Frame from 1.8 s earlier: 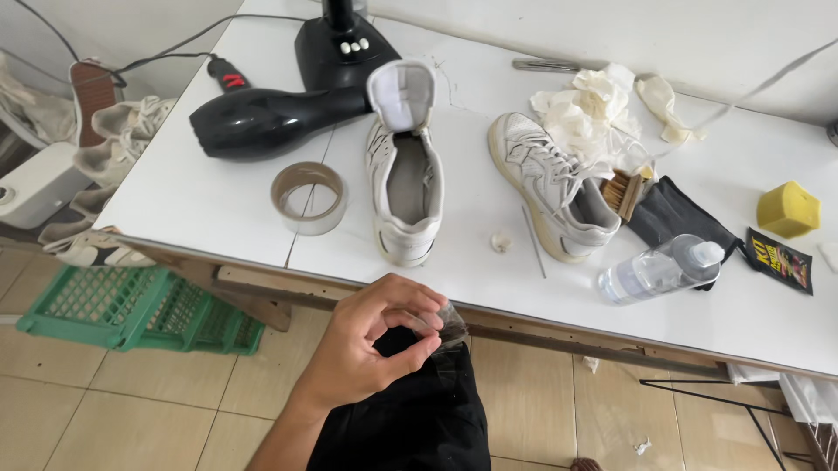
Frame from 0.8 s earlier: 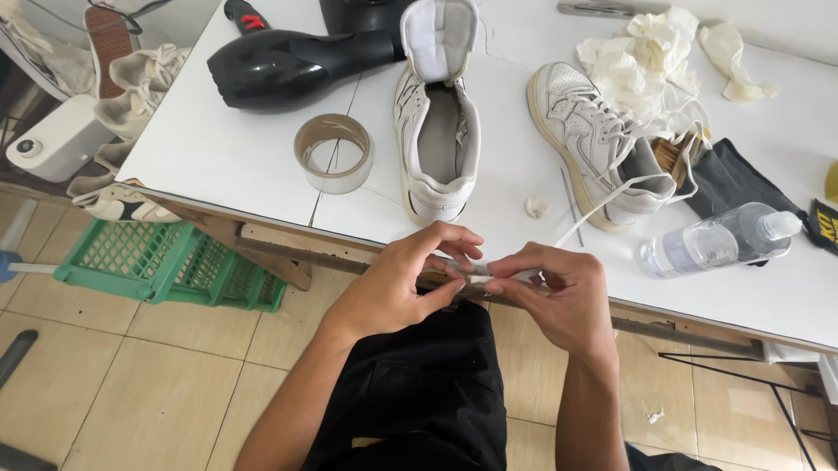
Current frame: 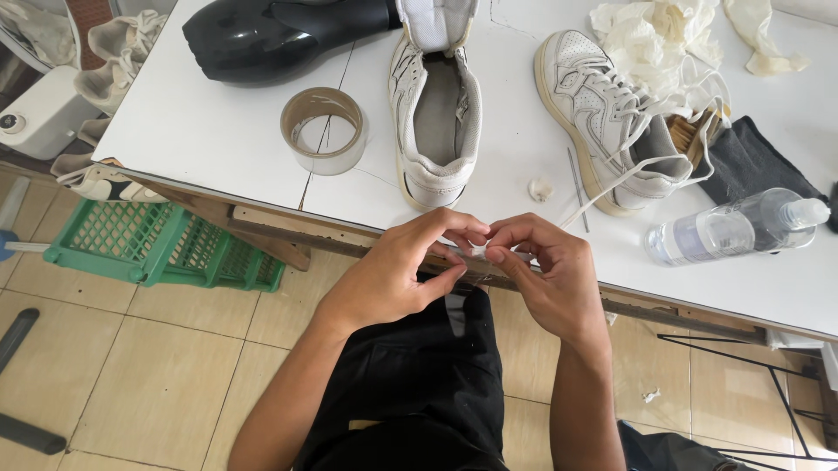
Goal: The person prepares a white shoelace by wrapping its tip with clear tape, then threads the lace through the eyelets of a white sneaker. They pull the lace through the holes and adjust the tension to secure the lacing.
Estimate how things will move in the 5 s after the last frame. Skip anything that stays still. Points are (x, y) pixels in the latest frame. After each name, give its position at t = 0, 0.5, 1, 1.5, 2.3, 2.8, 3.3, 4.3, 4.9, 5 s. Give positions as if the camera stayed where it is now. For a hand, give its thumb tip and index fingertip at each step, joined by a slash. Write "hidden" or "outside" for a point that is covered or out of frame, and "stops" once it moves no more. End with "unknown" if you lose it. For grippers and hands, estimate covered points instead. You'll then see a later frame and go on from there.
strip of clear tape: (461, 272) (474, 261) (477, 262) (474, 257) (480, 258) (480, 274) (480, 289) (483, 297) (483, 299) (479, 312)
white shoelace: (587, 205) (588, 203) (585, 203) (579, 207) (583, 209) (583, 214) (583, 218) (595, 226) stops
left hand: (467, 272)/(485, 229) (465, 275)/(484, 232) (473, 247)/(478, 252) (466, 235)/(475, 243) (481, 282)/(478, 251) (475, 272)/(479, 253) (473, 280)/(480, 273) (494, 294)/(493, 282) (488, 281)/(496, 291) (492, 298)/(492, 295)
right hand: (485, 247)/(488, 252) (482, 255)/(487, 249) (483, 255)/(493, 250) (486, 252)/(486, 250) (477, 260)/(491, 237) (481, 262)/(485, 255) (490, 280)/(491, 274) (486, 285)/(491, 287) (494, 286)/(496, 280) (496, 281)/(497, 277)

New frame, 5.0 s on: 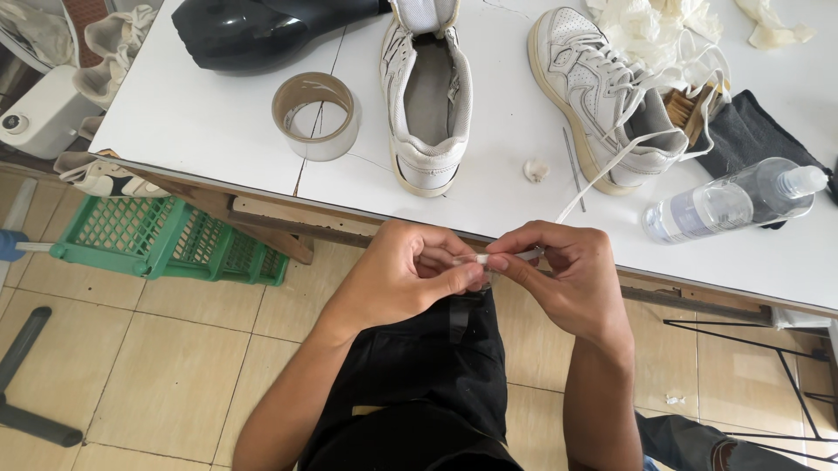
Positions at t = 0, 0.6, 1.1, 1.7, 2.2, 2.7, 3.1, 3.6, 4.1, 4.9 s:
strip of clear tape: (471, 290) (476, 298) (470, 321) (485, 323) (481, 302) (500, 293) (491, 284) (491, 273) (488, 256) (472, 252)
left hand: (483, 275)/(484, 273) (486, 267)/(485, 274) (488, 295)/(483, 297) (489, 301)/(479, 303) (486, 329)/(488, 278) (468, 335)/(499, 295) (490, 300)/(492, 281) (478, 278)/(487, 284) (487, 284)/(485, 276) (479, 275)/(474, 279)
right hand: (489, 260)/(489, 256) (510, 259)/(494, 264) (487, 302)/(492, 304) (478, 297)/(482, 298) (489, 277)/(499, 276) (503, 287)/(516, 276) (490, 280)/(506, 275) (489, 264)/(500, 272) (490, 255)/(493, 261) (480, 267)/(493, 261)

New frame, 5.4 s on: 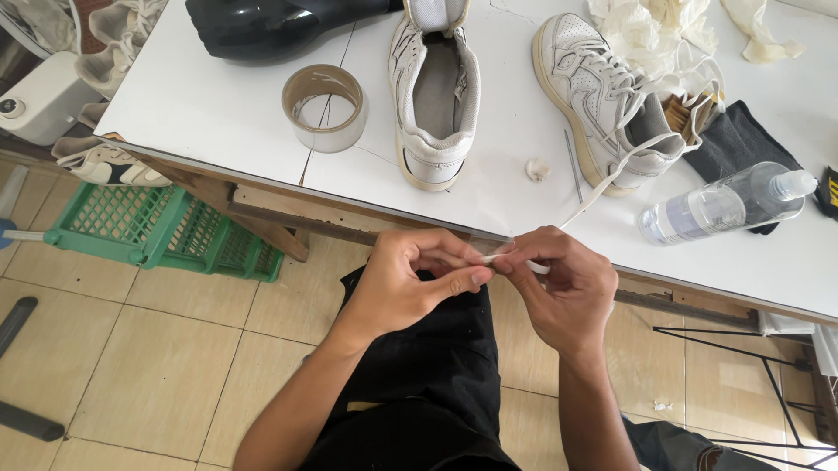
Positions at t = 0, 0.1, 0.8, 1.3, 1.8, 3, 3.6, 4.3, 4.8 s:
strip of clear tape: (494, 253) (498, 245) (483, 233) (477, 239) (482, 257) (474, 315) (518, 289) (498, 254) (497, 280)
white shoelace: (587, 204) (587, 204) (610, 208) (602, 204) (604, 206) (596, 208) (588, 206) (602, 198) (603, 201)
left hand: (493, 279)/(488, 264) (493, 271)/(492, 259) (495, 255)/(490, 249) (486, 252)/(482, 253) (488, 266)/(490, 249) (488, 281)/(486, 290) (502, 296)/(500, 286) (493, 256)/(487, 255) (482, 271)/(484, 281)
right hand: (498, 258)/(511, 260) (500, 256)/(508, 262) (506, 238)/(500, 242) (497, 246)/(492, 248) (490, 252)/(487, 260) (487, 283)/(486, 288) (508, 281)/(516, 278) (517, 259)/(550, 231) (536, 237)/(521, 233)

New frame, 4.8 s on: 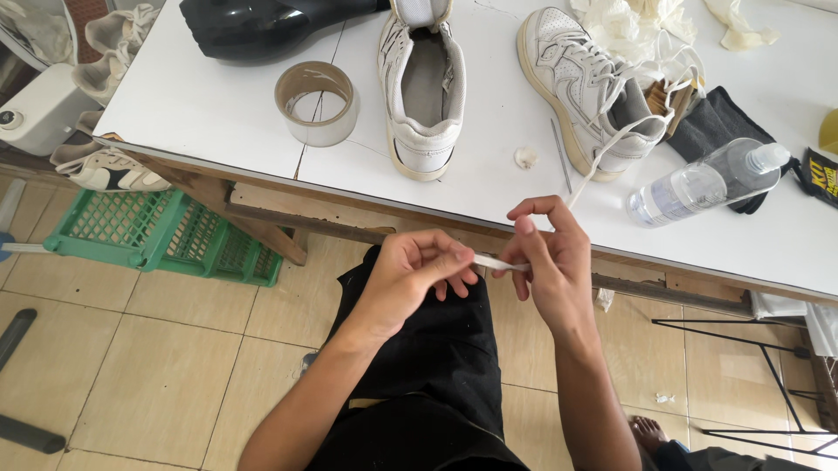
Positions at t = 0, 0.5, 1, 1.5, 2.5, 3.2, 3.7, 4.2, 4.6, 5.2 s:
strip of clear tape: (487, 262) (483, 260) (484, 243) (484, 243) (462, 235) (471, 256) (469, 262) (469, 271) (465, 284) (494, 257)
white shoelace: (585, 181) (585, 192) (583, 183) (575, 187) (570, 193) (569, 196) (572, 195) (580, 180) (576, 179) (586, 170)
left hand: (472, 253)/(475, 263) (480, 263)/(476, 260) (482, 269)/(481, 267) (482, 265)/(478, 253) (473, 253)/(463, 244) (472, 254)/(466, 260) (474, 251)/(471, 253) (476, 265)/(468, 272) (476, 267)/(472, 276) (492, 262)/(484, 259)
right hand: (523, 218)/(509, 216) (479, 261)/(483, 254) (494, 259)/(504, 227) (488, 250)/(502, 236) (478, 252)/(477, 250) (478, 252)/(477, 256) (481, 247)/(486, 258) (485, 263)/(482, 249) (473, 265)/(470, 272) (499, 253)/(503, 248)

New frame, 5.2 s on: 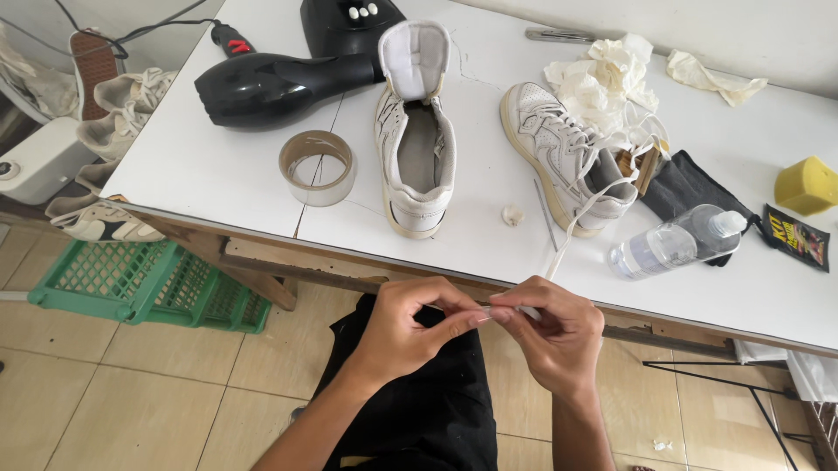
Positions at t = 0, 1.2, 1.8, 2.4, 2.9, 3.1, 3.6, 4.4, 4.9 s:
strip of clear tape: (487, 314) (464, 292) (466, 320) (467, 324) (451, 339) (452, 344) (476, 315) (454, 285) (465, 301)
white shoelace: (568, 234) (562, 250) (562, 249) (562, 250) (553, 251) (554, 250) (550, 245) (552, 250) (555, 252)
left hand: (486, 320)/(478, 317) (467, 314)/(466, 313) (467, 315)/(470, 318) (468, 321)/(473, 315) (463, 311)/(463, 302) (458, 314)/(459, 306) (467, 327)/(466, 316) (465, 307)/(462, 306) (466, 300)/(464, 295)
right hand: (492, 310)/(495, 304) (471, 320)/(475, 305) (471, 313)/(479, 313) (468, 320)/(477, 327) (468, 313)/(456, 305) (461, 317)/(458, 318) (479, 317)/(483, 322) (473, 296)/(469, 299) (479, 298)/(475, 299)

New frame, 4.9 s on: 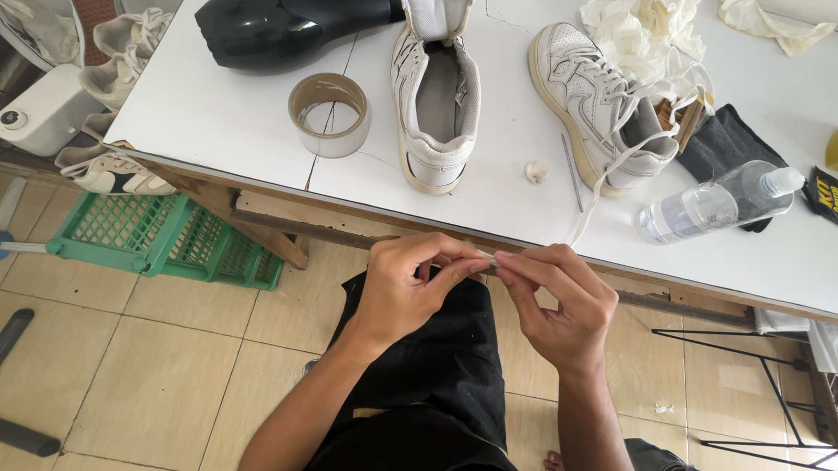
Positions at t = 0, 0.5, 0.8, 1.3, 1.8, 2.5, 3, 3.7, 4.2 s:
strip of clear tape: (487, 260) (479, 263) (488, 270) (478, 261) (480, 285) (503, 273) (517, 285) (501, 264) (485, 267)
left hand: (488, 259)/(486, 254) (501, 283)/(500, 258) (492, 269)/(481, 277) (495, 272)/(494, 241) (485, 276)/(482, 287) (498, 295)/(493, 286) (496, 288)/(493, 285) (498, 286)/(497, 283) (485, 261)/(485, 261)
right hand: (501, 258)/(497, 258) (497, 261)/(495, 264) (490, 262)/(487, 260) (494, 261)/(492, 258) (489, 271)/(484, 269) (508, 276)/(506, 279) (506, 268)/(506, 278) (499, 261)/(515, 259) (490, 264)/(488, 260)

